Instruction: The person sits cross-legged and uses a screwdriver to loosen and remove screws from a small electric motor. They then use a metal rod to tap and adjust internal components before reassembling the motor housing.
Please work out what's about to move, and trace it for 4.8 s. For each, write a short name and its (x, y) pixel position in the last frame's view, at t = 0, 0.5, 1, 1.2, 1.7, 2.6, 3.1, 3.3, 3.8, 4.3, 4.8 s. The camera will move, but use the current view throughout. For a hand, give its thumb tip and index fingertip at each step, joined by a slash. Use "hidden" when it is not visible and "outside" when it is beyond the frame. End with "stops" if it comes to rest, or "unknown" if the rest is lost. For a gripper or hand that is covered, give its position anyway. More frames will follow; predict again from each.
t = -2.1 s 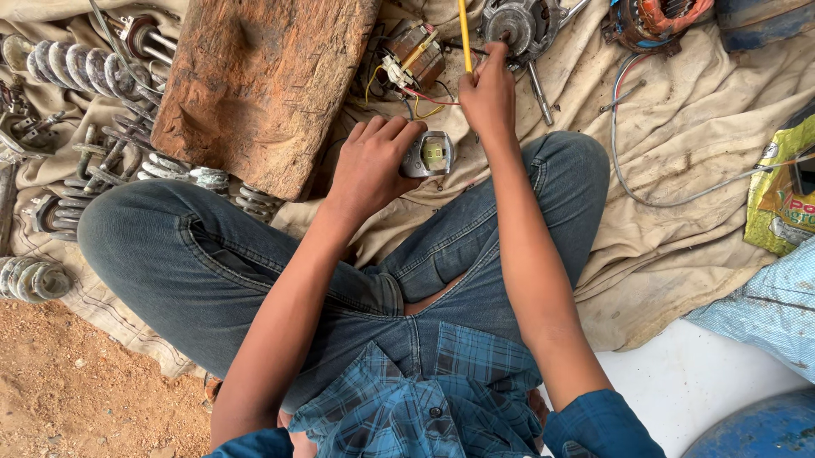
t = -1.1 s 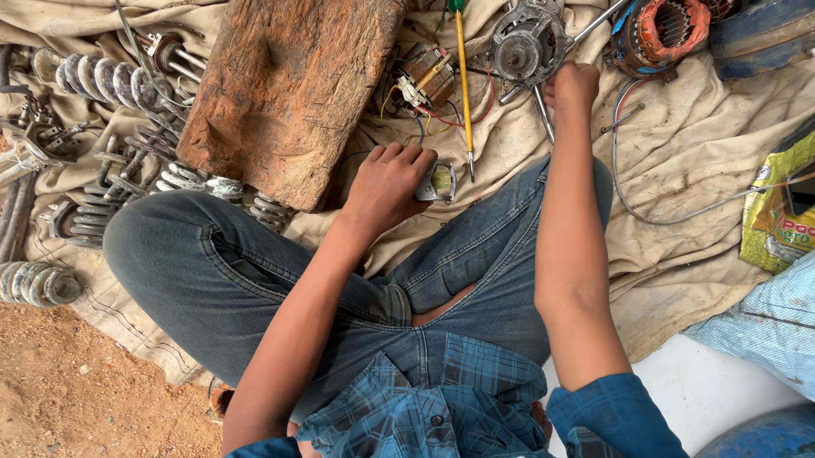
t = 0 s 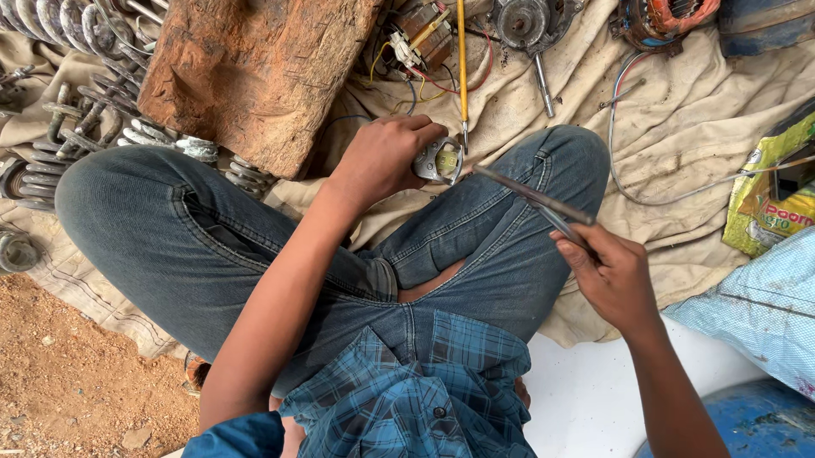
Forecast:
T-handle socket wrench: (567, 229) (551, 220) (543, 220) (543, 220) (542, 223) (563, 224) (556, 216) (565, 229) (610, 213) (568, 200) (658, 86)
small aluminium motor bracket: (439, 160) (438, 170) (441, 166) (441, 168) (443, 166) (464, 154) (465, 149) (464, 150) (460, 141) (453, 148) (451, 114)
greenish brass plate: (446, 160) (450, 169) (451, 165) (451, 166) (453, 166) (476, 151) (479, 143) (474, 149) (477, 138) (457, 142) (493, 137)
left hand: (419, 186)/(444, 130) (422, 192)/(452, 143) (423, 186)/(453, 139) (426, 184)/(454, 138) (432, 183)/(456, 137) (450, 191)/(475, 118) (454, 189)/(475, 113) (452, 188)/(473, 111) (459, 180)/(466, 105) (458, 182)/(461, 108) (465, 168)/(445, 82)
right hand: (566, 242)/(565, 233) (535, 226)/(553, 235) (530, 223)/(548, 230) (532, 223)/(548, 229) (532, 225)/(541, 219) (565, 237)/(570, 228) (551, 229)/(561, 221) (563, 236)/(570, 227) (605, 237)/(595, 231) (570, 214)/(577, 206) (655, 100)/(672, 94)

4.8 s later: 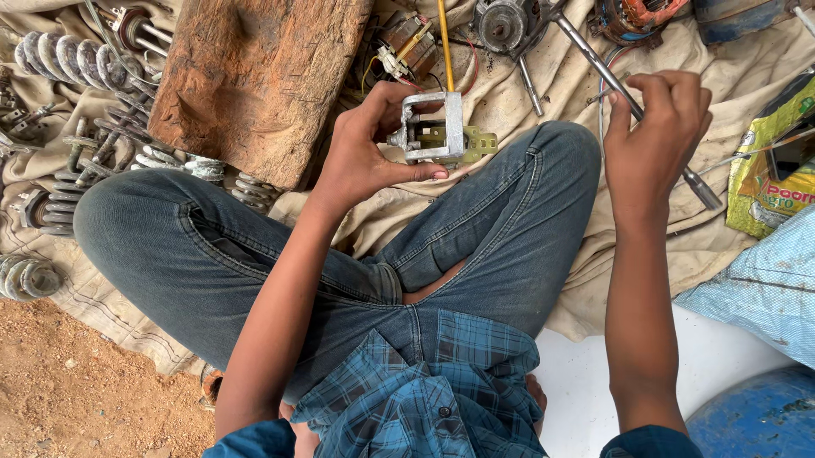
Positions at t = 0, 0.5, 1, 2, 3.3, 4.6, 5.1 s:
T-handle socket wrench: (618, 87) (565, 106) (565, 106) (565, 106) (565, 106) (542, 97) (655, 70)
small aluminium motor bracket: (428, 126) (420, 122) (438, 158) (365, 97) (447, 121) (419, 152) (443, 164)
greenish brass plate: (469, 144) (445, 166) (442, 186) (439, 168) hidden hidden hidden
left hand: (444, 172)/(420, 98) (432, 149)/(419, 71) (451, 169)/(454, 116) (330, 77)/(367, 80) (425, 147)/(417, 133) (420, 187)/(410, 116) (439, 205)/(444, 133)
right hand: (616, 100)/(630, 93) (468, 183)/(465, 158) (464, 189)/(465, 175) (461, 142)/(466, 136) (487, 138)/(453, 137) (529, 109)/(537, 88) (680, 25)/(666, 36)

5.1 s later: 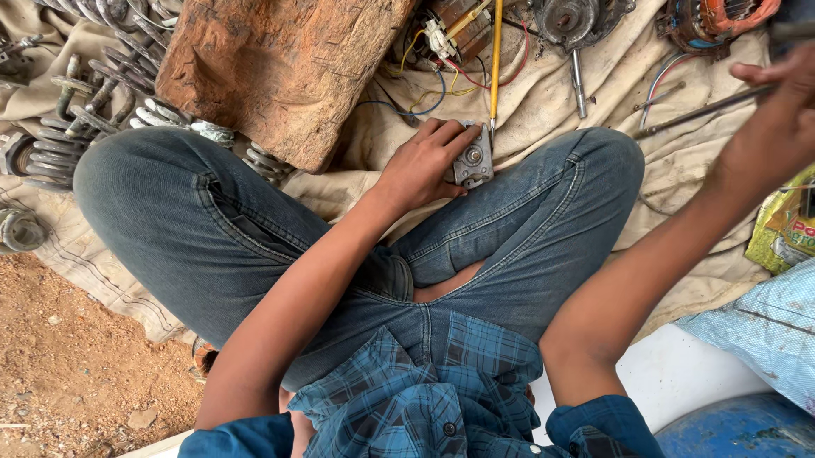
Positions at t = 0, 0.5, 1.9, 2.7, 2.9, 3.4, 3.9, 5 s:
T-handle socket wrench: (739, 98) (668, 158) (591, 162) (564, 198) (570, 206) (586, 185) (570, 186) (506, 175)
right hand: (781, 51)/(758, 59) (708, 185)/(708, 120) (643, 182)/(622, 123) (495, 215)/(608, 190) (641, 315)/(622, 198) (813, 225)/(735, 182) (758, 199)/(732, 172) (558, 223)/(598, 197)

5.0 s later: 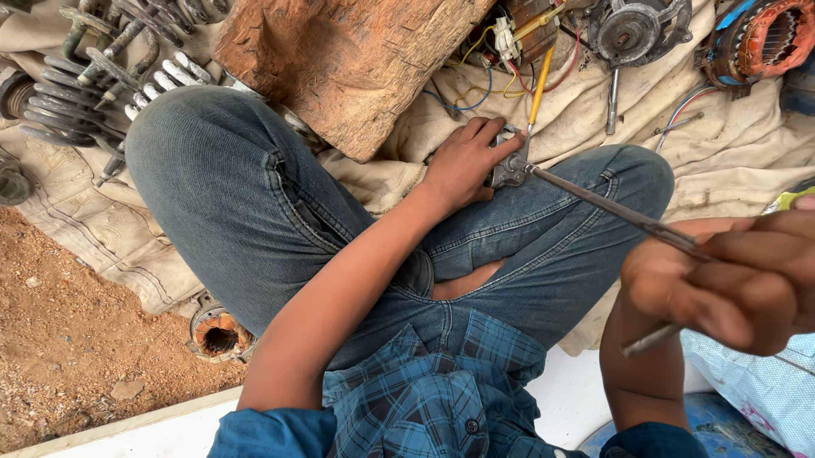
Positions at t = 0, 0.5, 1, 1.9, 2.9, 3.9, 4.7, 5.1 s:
yellow screwdriver with green handle: (542, 79) (542, 79) (542, 79) (585, 47) (694, 162) (691, 180) (698, 203) (678, 217)
T-handle socket wrench: (630, 216) hidden hidden (717, 137) stops
left hand: (486, 198)/(528, 135) (480, 198)/(520, 137) (480, 197)/(523, 133) (501, 201)/(525, 130) (497, 184)/(520, 156) (506, 169)/(518, 155) (499, 185)/(510, 133) (482, 188)/(506, 130)

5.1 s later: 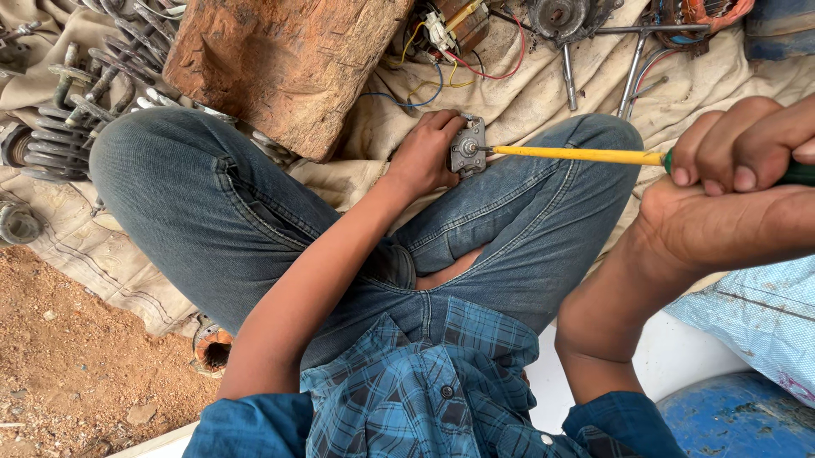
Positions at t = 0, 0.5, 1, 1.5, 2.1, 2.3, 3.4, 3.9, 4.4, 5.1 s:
yellow screwdriver with green handle: (611, 155) (621, 165) (631, 154) (711, 206) (578, 94) stops
T-handle socket wrench: (632, 74) (632, 74) (632, 74) (632, 74) (648, 71) (642, 80) (658, 69) (745, 62) stops
small aluminium motor bracket: (467, 146) (469, 144) (471, 144) (466, 144) (472, 145) (472, 145) (472, 146) (475, 98) hidden hidden
round motor housing with rotor: (563, 15) (563, 15) (563, 15) (563, 15) (563, 15) (563, 15) (563, 15) outside outside (642, 37)
left hand: (455, 180)/(468, 118) (458, 176)/(477, 115) (455, 183)/(472, 119) (451, 180)/(465, 121) (459, 182)/(474, 119) (459, 180)/(475, 117) (464, 169)/(476, 124) (465, 131)/(488, 67) (515, 19)/outside (489, 106)/(482, 76)
right hand: outside/(754, 188) outside/(800, 187) outside/(803, 192) (781, 124)/(772, 142) (622, 60)/(627, 62) (599, 77)/(615, 77) (648, 63)/(658, 54) outside outside (655, 19)/outside

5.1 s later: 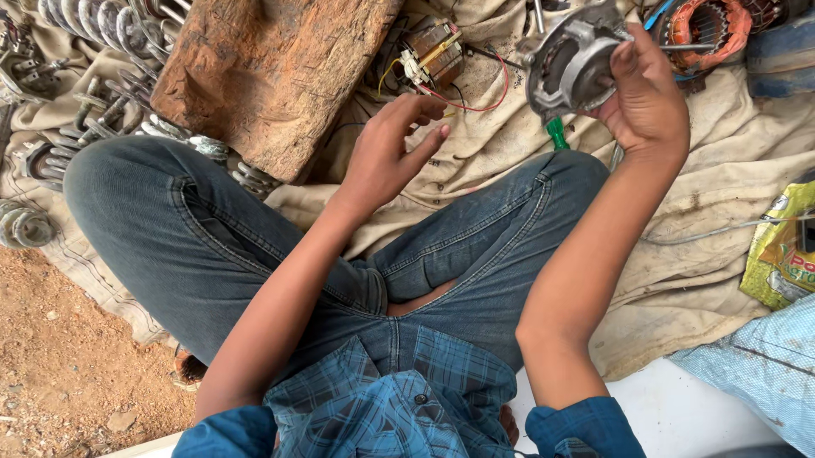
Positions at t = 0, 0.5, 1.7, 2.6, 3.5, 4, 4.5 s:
yellow screwdriver with green handle: (556, 132) (556, 132) (556, 132) (599, 68) (659, 127) (693, 161) (705, 216)
round motor housing with rotor: (577, 64) (473, 141) (462, 171) (471, 197) (454, 203) (424, 166) (478, 115)
left hand: (448, 133)/(442, 105) (433, 186)/(432, 175) (474, 210)/(457, 125) (470, 220)/(480, 153) (458, 255)/(454, 166) (426, 147)/(407, 133) (438, 92)/(475, 107)
right hand: (617, 51)/(603, 26) (473, 116)/(473, 114) (489, 91)/(482, 84) (587, 52)/(610, 50) unknown

